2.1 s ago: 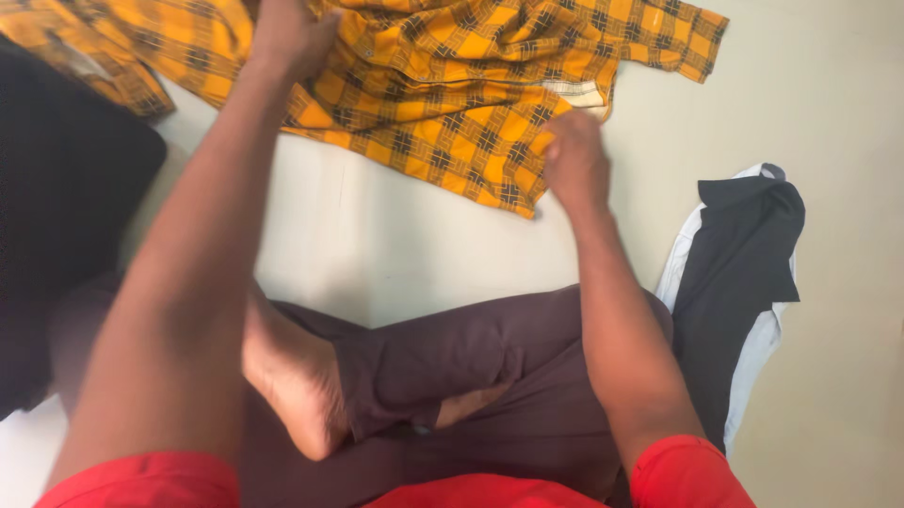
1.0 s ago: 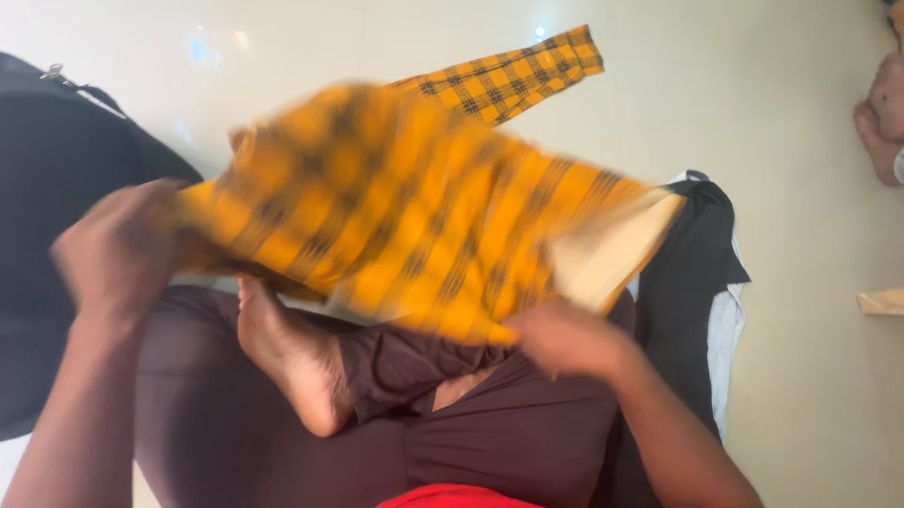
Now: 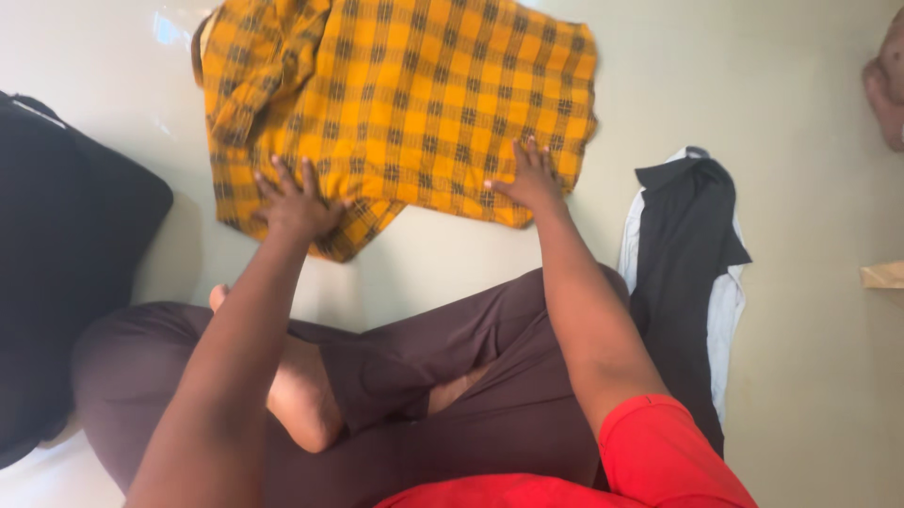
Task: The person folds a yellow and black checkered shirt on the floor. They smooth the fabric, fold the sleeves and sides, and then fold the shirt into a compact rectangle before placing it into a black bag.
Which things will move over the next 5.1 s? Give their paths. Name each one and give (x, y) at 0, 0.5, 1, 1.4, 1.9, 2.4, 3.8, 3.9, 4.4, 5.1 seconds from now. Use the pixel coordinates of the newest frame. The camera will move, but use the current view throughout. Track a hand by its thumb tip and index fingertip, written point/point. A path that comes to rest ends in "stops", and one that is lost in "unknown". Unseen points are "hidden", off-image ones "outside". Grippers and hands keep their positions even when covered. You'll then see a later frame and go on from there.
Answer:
yellow and black checkered shirt: (403, 113) (403, 144) (390, 149) (375, 131) (375, 137) (395, 138) (390, 141) (387, 135) (377, 143) (375, 158)
left hand: (349, 200)/(304, 156) (287, 200)/(254, 164) unknown
right hand: (488, 189)/(517, 140) (531, 177)/(551, 156) (537, 153)/(554, 140) (531, 122)/(562, 92) (564, 181)/(579, 183) (587, 155)/(594, 143) (461, 179)/(475, 138) (460, 177)/(467, 135) (482, 136)/(491, 100) (344, 110)/(340, 75)

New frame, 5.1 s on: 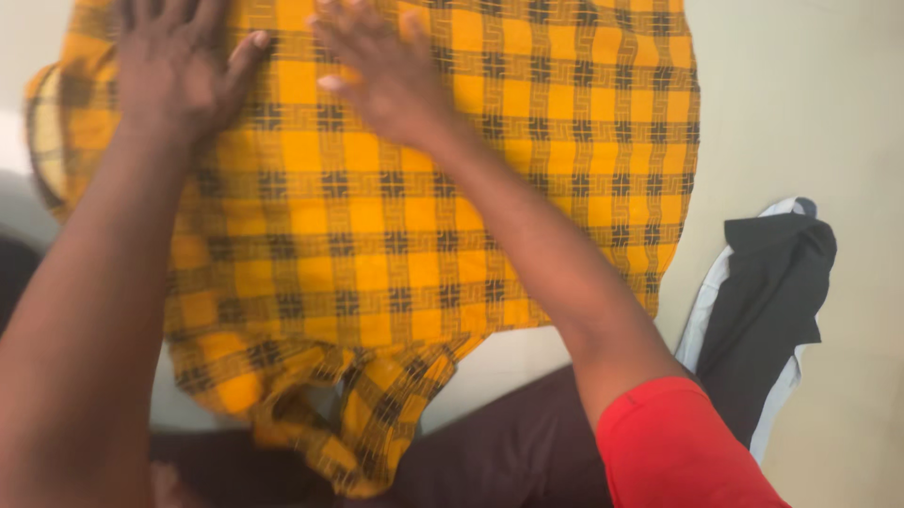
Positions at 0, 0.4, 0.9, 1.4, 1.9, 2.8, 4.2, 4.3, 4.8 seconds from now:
yellow and black checkered shirt: (381, 162) (373, 156) (402, 153) (428, 157) (434, 184) (406, 176) (450, 171) (460, 165) (452, 152)
left hand: (259, 42)/outside (230, 55)/outside (257, 46)/outside (264, 352)/(276, 275) (168, 271)/(144, 263) (155, 324)/(186, 285) (427, 295)/(432, 255) (552, 299)/(554, 251) (724, 221)/(676, 211)
right hand: (342, 80)/(339, 20) (656, 38)/(682, 16) (639, 133)/(669, 90) (610, 265)/(602, 295) (531, 310)/(531, 296) (635, 284)/(621, 277) (712, 240)/(718, 218) (704, 233)/(708, 214) (624, 241)/(641, 230)

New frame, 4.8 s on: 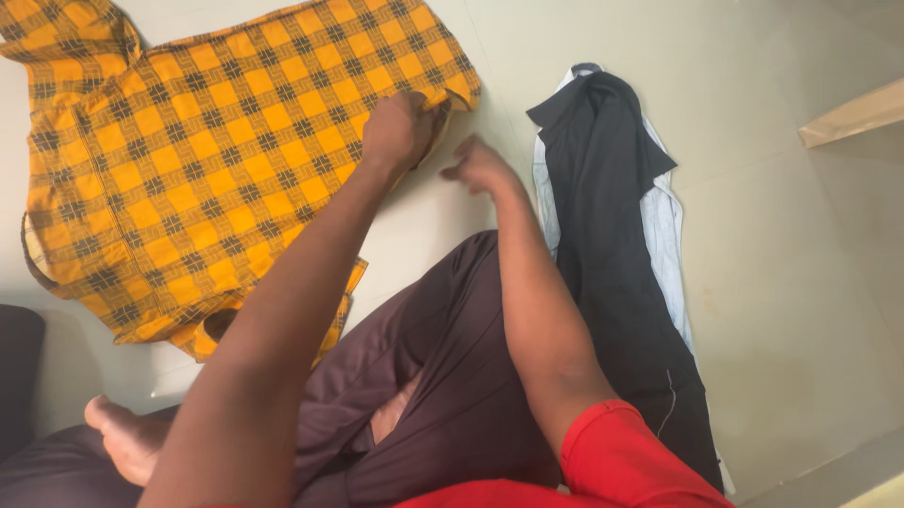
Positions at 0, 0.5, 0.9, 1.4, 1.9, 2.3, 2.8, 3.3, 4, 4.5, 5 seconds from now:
yellow and black checkered shirt: (240, 155) (250, 146) (265, 156) (263, 163) (231, 171) (215, 179) (230, 169) (213, 176) (189, 182) (218, 172) (217, 184)
left hand: (447, 108)/(425, 120) (453, 120)/(437, 124) (472, 175)/(472, 163) (311, 259)/(306, 230) (127, 344)/(69, 326) (106, 345)/(111, 320) (105, 328)/(110, 306) (76, 287)/(61, 269) (79, 281)/(88, 277) (84, 281)/(94, 284) (105, 306)/(105, 302)
right hand: (442, 166)/(459, 153) (445, 123)/(444, 132) (507, 95)/(498, 82) (485, 129)/(485, 118) (373, 253)/(361, 224) (449, 180)/(438, 174) (480, 176)/(471, 173) (365, 176)/(353, 160) (248, 247)/(238, 242) (476, 122)/(474, 122) (446, 131)/(460, 123)

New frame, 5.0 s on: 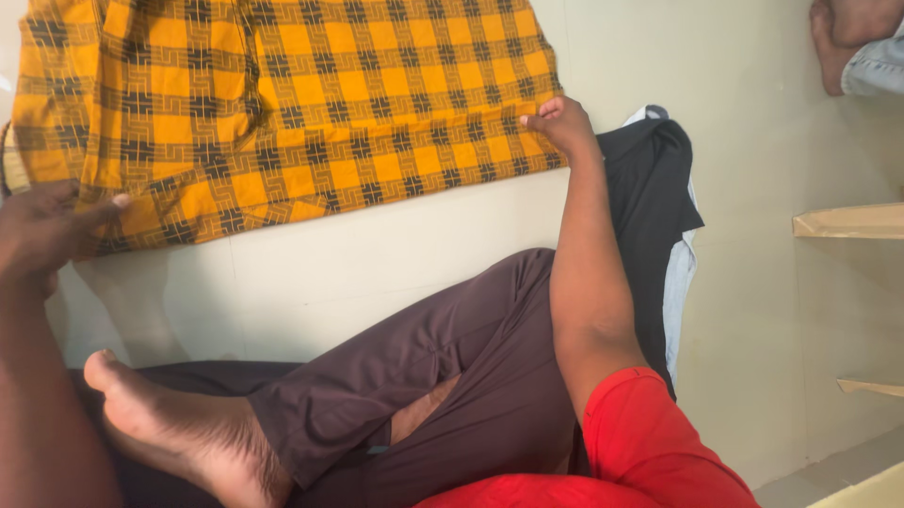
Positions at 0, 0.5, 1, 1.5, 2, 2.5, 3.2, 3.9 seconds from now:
yellow and black checkered shirt: (290, 102) (287, 108) (289, 108) (298, 99) (308, 98) (328, 113) (319, 97) (314, 107)
left hand: (125, 204)/(118, 199) (107, 197)/(104, 205) (80, 186)/(40, 184) (224, 193)/(186, 131) (183, 188)/(141, 126) (65, 195)/(47, 192) (124, 203)/(105, 202) (78, 203)/(46, 207)
right hand: (527, 119)/(542, 116) (528, 118)/(539, 102) (512, 106)/(518, 81) (408, 156)/(410, 103) (505, 133)/(525, 90) (423, 174)/(432, 173) (554, 152)/(562, 152) (545, 143)/(558, 144)

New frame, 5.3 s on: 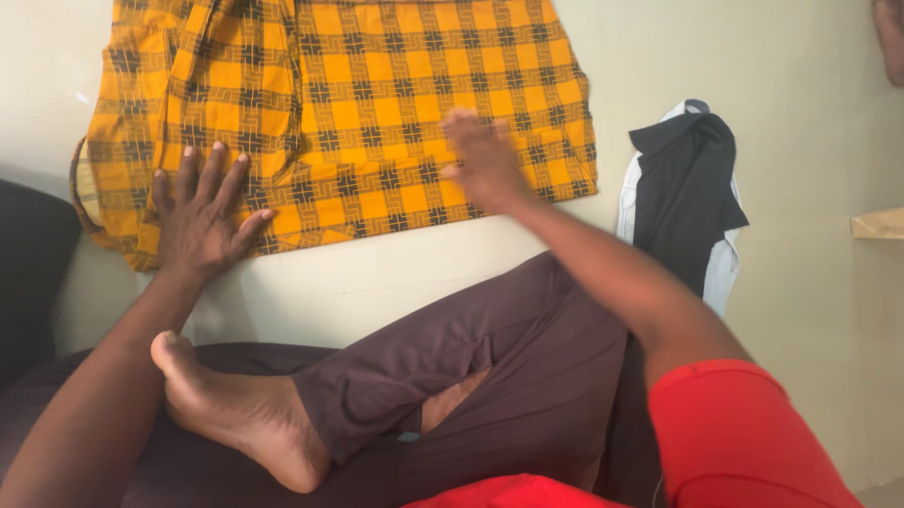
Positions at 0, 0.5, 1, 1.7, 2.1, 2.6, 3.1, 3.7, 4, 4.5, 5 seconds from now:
yellow and black checkered shirt: (342, 120) (351, 123) (359, 137) (359, 137) (358, 124) (349, 134) (324, 143) (323, 126) (330, 135) (323, 137) (328, 123)
left hand: (269, 214)/(240, 157) (263, 222)/(229, 162) (257, 215)/(216, 163) outside (392, 208)/(419, 166) (166, 232)/(145, 208) (180, 216)/(161, 164) (204, 245)/(169, 174) (259, 215)/(235, 154) (263, 186)/(205, 161) (257, 189)/(190, 167)
right hand: (450, 176)/(450, 129) (523, 141)/(537, 111) (436, 207)/(449, 202) (389, 187)/(396, 186) (523, 89)/(471, 92) (462, 160)/(484, 105) (536, 149)/(535, 114) (556, 147)/(553, 136) (492, 183)/(505, 175) (483, 201)/(493, 163) (490, 190)/(500, 153)

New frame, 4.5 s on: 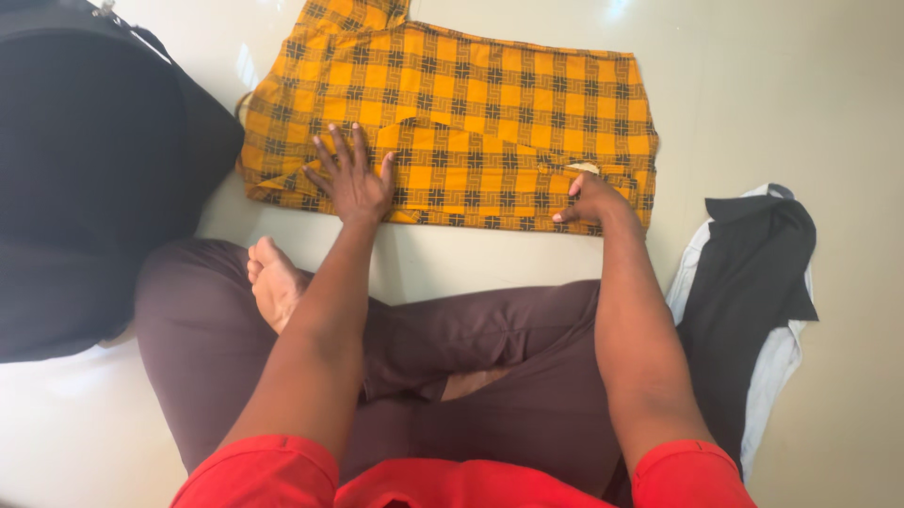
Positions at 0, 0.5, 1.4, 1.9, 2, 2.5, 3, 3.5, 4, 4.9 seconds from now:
yellow and black checkered shirt: (445, 130) (453, 119) (460, 119) (462, 130) (462, 131) (461, 134) (455, 130) (443, 135) (441, 143) (441, 169)
left hand: (391, 152)/(355, 122) (386, 152)/(344, 124) (451, 154)/(428, 116) (452, 166)/(421, 123) (451, 168)/(421, 126) (448, 171)/(419, 129) (403, 110)/(370, 82) (323, 22)/(274, 1) (292, 46)/(280, 46) (292, 113)/(287, 82)
right hand: (559, 221)/(577, 192) (569, 214)/(585, 185) (571, 151)/(608, 111) (571, 181)/(622, 143) (597, 170)/(641, 147) (613, 159)/(644, 145) (627, 123)/(631, 122) (620, 72)/(617, 47) (649, 126)/(646, 123) (652, 182)/(655, 172)

